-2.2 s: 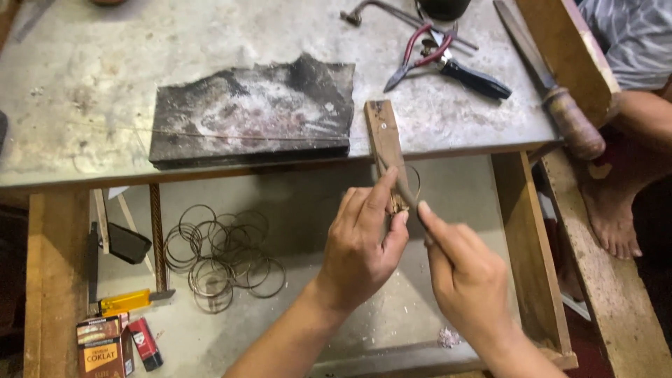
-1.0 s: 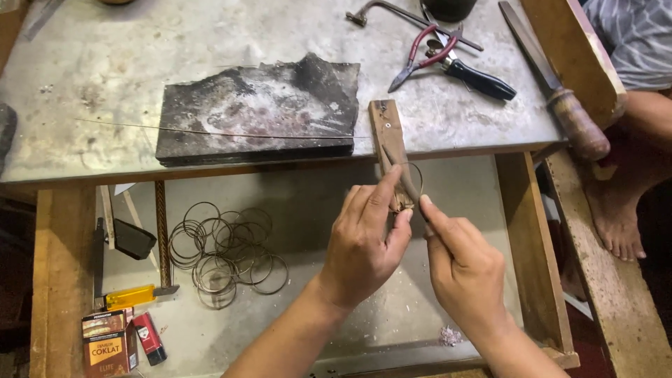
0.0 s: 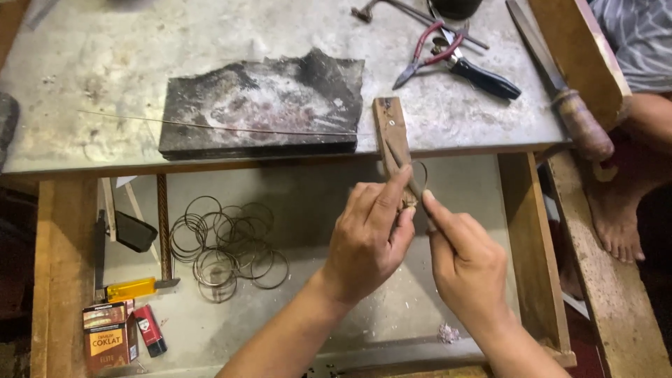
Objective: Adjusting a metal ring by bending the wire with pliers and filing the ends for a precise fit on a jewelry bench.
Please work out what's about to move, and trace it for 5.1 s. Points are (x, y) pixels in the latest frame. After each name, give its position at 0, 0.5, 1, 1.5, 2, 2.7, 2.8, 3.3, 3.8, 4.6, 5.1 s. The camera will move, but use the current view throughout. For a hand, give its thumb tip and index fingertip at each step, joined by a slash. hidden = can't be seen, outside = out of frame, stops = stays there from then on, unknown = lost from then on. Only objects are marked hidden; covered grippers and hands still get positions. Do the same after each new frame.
thin metal wire ring: (404, 182) (402, 183) (402, 182) (403, 182) (402, 183) (403, 196) (405, 201) (415, 216) (438, 249) (421, 223) (408, 235)
slim metal hand file: (415, 189) (416, 189) (415, 191) (414, 191) (413, 192) (492, 214) (486, 200) (461, 175) (477, 195) (467, 183) (463, 192)
left hand: (408, 209)/(404, 171) (407, 208)/(400, 168) (406, 208)/(399, 168) (404, 209)/(399, 168) (404, 210)/(398, 168) (405, 227)/(372, 175) (409, 234)/(376, 179) (414, 249)/(401, 215) (424, 268)/(424, 264) (425, 259)/(398, 208) (429, 275)/(396, 198)
right hand: (434, 231)/(426, 201) (435, 232)/(428, 202) (434, 231)/(427, 203) (433, 231)/(426, 202) (434, 232)/(426, 204) (463, 245)/(448, 231) (454, 228)/(436, 225) (435, 213)/(419, 219) (437, 227)/(423, 233) (440, 222)/(427, 232) (438, 234)/(423, 244)

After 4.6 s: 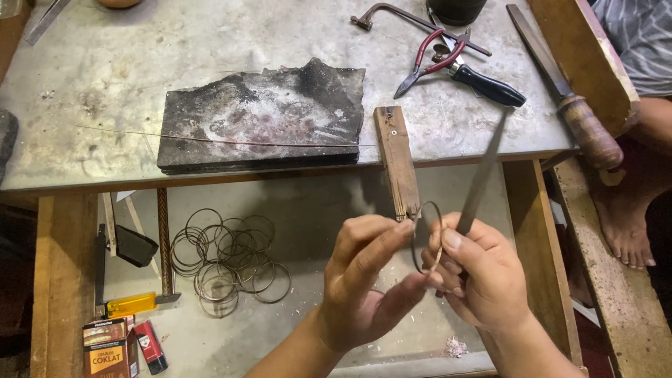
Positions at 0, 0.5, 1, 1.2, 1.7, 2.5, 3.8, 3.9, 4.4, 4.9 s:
thin metal wire ring: (427, 238) (413, 251) (425, 264) (442, 268) (422, 223) (422, 215) (432, 213) stops
slim metal hand file: (475, 196) (470, 205) (462, 205) (456, 206) (484, 187) (459, 210) (462, 217) (467, 214) (468, 206) (472, 205)
left hand: (432, 279)/(404, 226) (436, 297)/(402, 216) (437, 282)/(430, 252) (434, 274)/(452, 262) (425, 242)/(428, 211) (427, 230)/(432, 198) (425, 226)/(448, 199) (424, 225)/(451, 199) (423, 229)/(452, 200) (422, 231)/(455, 201)
right hand: (447, 236)/(433, 247) (444, 249)/(429, 258) (443, 244)/(425, 252) (434, 254)/(427, 255) (493, 212)/(462, 208) (461, 220)/(459, 211) (457, 222)/(458, 216) (456, 218)/(458, 213) (467, 214)/(469, 206) (466, 218)/(469, 211)

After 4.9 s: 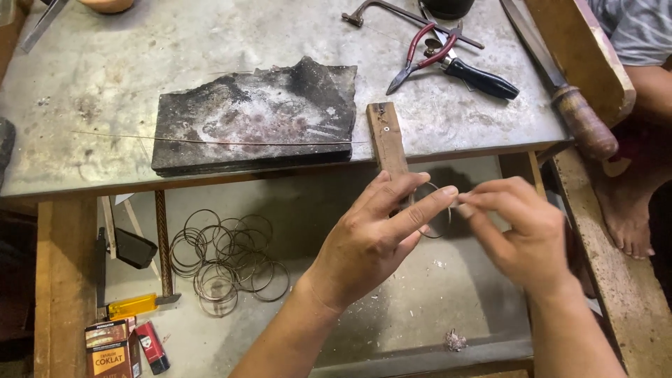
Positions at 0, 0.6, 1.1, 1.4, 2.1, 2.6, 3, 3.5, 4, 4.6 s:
thin metal wire ring: (429, 210) (416, 239) (427, 248) (437, 245) (430, 233) (398, 228) (398, 220) (431, 244) stops
slim metal hand file: (467, 200) (464, 221) (484, 220) (494, 221) (497, 239) (432, 230) (429, 239) (445, 268) (446, 271) (450, 268)
left hand: (418, 226)/(448, 196) (443, 262)/(416, 225) (448, 287)/(433, 224) (447, 275)/(436, 240) (427, 269)/(428, 263) (388, 249)/(382, 239) (408, 262)/(406, 252) (435, 277)/(429, 270) (435, 281)/(437, 268) (432, 277)/(436, 267)
right hand: (461, 213)/(464, 205) (445, 242)/(435, 237) (456, 253)/(435, 250) (464, 249)/(452, 255) (466, 264)/(441, 261) (441, 240)/(421, 245) (439, 255)/(419, 256) (454, 277)/(433, 276) (453, 273)/(436, 285) (459, 276)/(433, 282)

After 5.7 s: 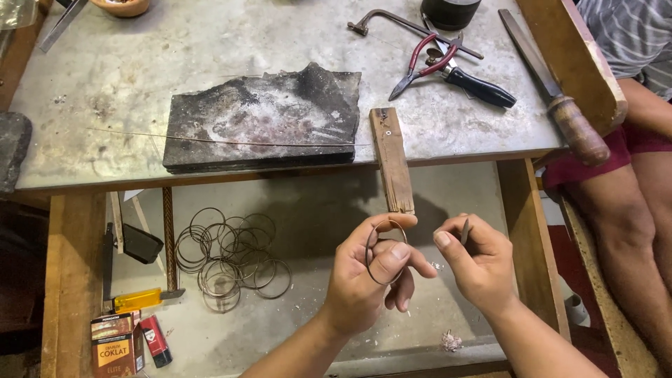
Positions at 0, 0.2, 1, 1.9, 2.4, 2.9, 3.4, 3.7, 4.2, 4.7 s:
thin metal wire ring: (386, 251) (386, 255) (421, 266) (439, 258) (435, 253) (430, 244) (425, 239) (410, 235) (418, 257) (396, 262)
slim metal hand file: (465, 235) (464, 235) (476, 258) (501, 235) (496, 238) (497, 239) (498, 242) (491, 228) (479, 235) (478, 233)
left hand: (402, 247)/(412, 228) (404, 251)/(415, 233) (412, 248)/(415, 237) (446, 287)/(442, 269) (442, 283)/(439, 270) (434, 273)/(429, 265) (426, 268)/(421, 265) (418, 263)/(408, 260) (404, 251)/(398, 243) (386, 237)/(387, 225)
right hand: (441, 235)/(441, 244) (441, 236)/(440, 244) (455, 267)/(440, 254) (464, 250)/(454, 240) (461, 251)/(450, 239) (460, 250)/(454, 236) (460, 249)/(455, 226) (460, 231)/(452, 220) (454, 230)/(445, 223) (454, 225)/(445, 220)

